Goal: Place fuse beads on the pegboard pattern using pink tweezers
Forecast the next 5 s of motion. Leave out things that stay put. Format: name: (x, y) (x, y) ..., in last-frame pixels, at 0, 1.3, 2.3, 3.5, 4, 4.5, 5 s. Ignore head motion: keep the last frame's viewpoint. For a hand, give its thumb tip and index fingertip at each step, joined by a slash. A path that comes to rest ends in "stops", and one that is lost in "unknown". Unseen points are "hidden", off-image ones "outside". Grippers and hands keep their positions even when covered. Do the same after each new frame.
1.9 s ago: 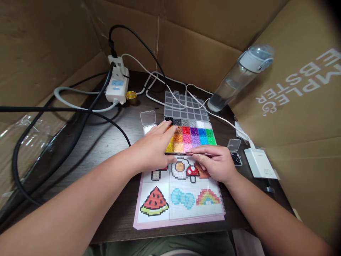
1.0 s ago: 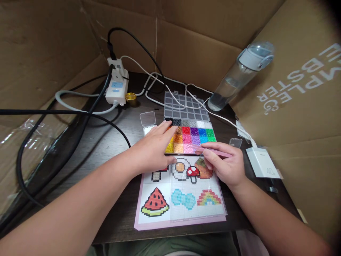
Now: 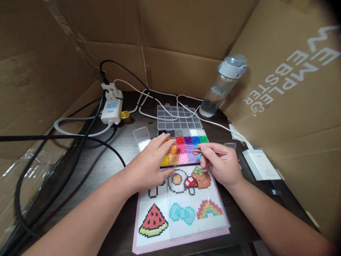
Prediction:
pink tweezers: (211, 151) (216, 147) (216, 161) (212, 165) (210, 163) (209, 158) (209, 156)
right hand: (201, 146)/(196, 150) (207, 145)/(205, 140) (202, 162)/(201, 157) (204, 159)/(201, 162) (203, 159)/(201, 164) (201, 156)/(199, 157) (201, 155)/(199, 156)

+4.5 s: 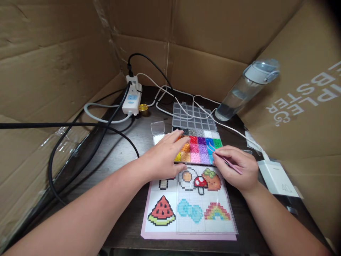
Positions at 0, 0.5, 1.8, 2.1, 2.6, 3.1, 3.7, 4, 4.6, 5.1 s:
pink tweezers: (225, 159) (225, 157) (225, 141) (224, 144) (224, 143) (226, 143) (212, 145) (209, 143) stops
right hand: (215, 156)/(214, 157) (215, 155)/(214, 156) (213, 141)/(213, 136) (215, 139)/(212, 140) (210, 141)/(209, 136) (217, 138)/(217, 133) (202, 144)/(202, 141) (201, 143)/(198, 142) stops

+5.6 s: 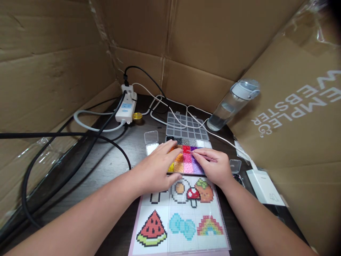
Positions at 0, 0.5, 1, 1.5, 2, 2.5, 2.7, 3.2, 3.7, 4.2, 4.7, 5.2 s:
pink tweezers: (202, 156) (202, 155) (204, 154) (202, 155) (202, 156) (202, 156) (202, 156) (204, 155) (223, 162) (230, 209) (229, 209) (238, 204)
right hand: (194, 153)/(190, 154) (195, 154)/(191, 153) (197, 152)/(193, 151) (195, 153)/(192, 152) (193, 154)/(191, 153) (194, 154)/(191, 154) (194, 154)/(191, 153) (196, 152)/(193, 152) (211, 156)/(208, 154) (218, 201)/(213, 200) (217, 203)/(214, 201) (227, 197)/(224, 194)

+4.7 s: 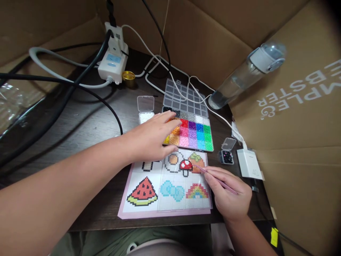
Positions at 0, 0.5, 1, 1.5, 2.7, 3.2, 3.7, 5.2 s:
pink tweezers: (216, 179) (226, 175) (225, 176) (220, 173) (219, 173) (220, 173) (218, 179) (215, 178)
right hand: (206, 174)/(204, 172) (216, 169)/(214, 166) (215, 169)/(214, 167) (210, 167)/(209, 164) (209, 167)/(209, 165) (210, 168)/(210, 165) (206, 173)/(204, 172) (203, 173)/(200, 174)

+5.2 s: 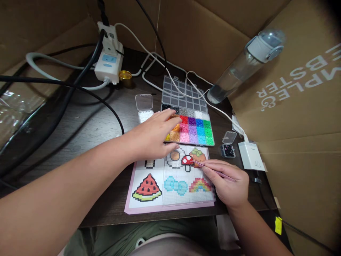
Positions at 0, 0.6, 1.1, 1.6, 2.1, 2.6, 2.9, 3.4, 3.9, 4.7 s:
pink tweezers: (216, 171) (216, 172) (215, 171) (215, 170) (218, 167) (213, 122) (200, 123) (196, 124) (195, 124) (202, 125)
left hand: (176, 145)/(181, 122) (176, 144)/(181, 121) (176, 144)/(180, 120) (173, 144)/(179, 119) (171, 143)/(175, 111) (169, 142)/(173, 112) (170, 143)/(174, 114) (171, 146)/(175, 115) stops
right hand: (204, 167)/(202, 168) (204, 166)/(202, 168) (206, 166)/(202, 166) (206, 167)/(202, 167) (208, 164)/(205, 161) (200, 119)/(199, 118) (188, 118)/(188, 119) (186, 118)/(185, 120) (185, 119)/(184, 121) (190, 118)/(190, 120)

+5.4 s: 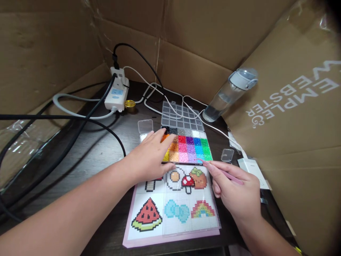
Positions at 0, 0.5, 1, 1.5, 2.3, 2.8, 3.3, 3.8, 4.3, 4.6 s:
pink tweezers: (222, 172) (222, 199) (218, 198) (218, 198) (220, 199) (225, 184) (201, 146) (197, 146) stops
right hand: (208, 165)/(205, 161) (207, 192)/(204, 188) (204, 192)/(203, 187) (205, 192)/(203, 187) (205, 191)/(203, 187) (211, 178)/(209, 172) (191, 140)/(191, 140) (187, 141)/(187, 142) stops

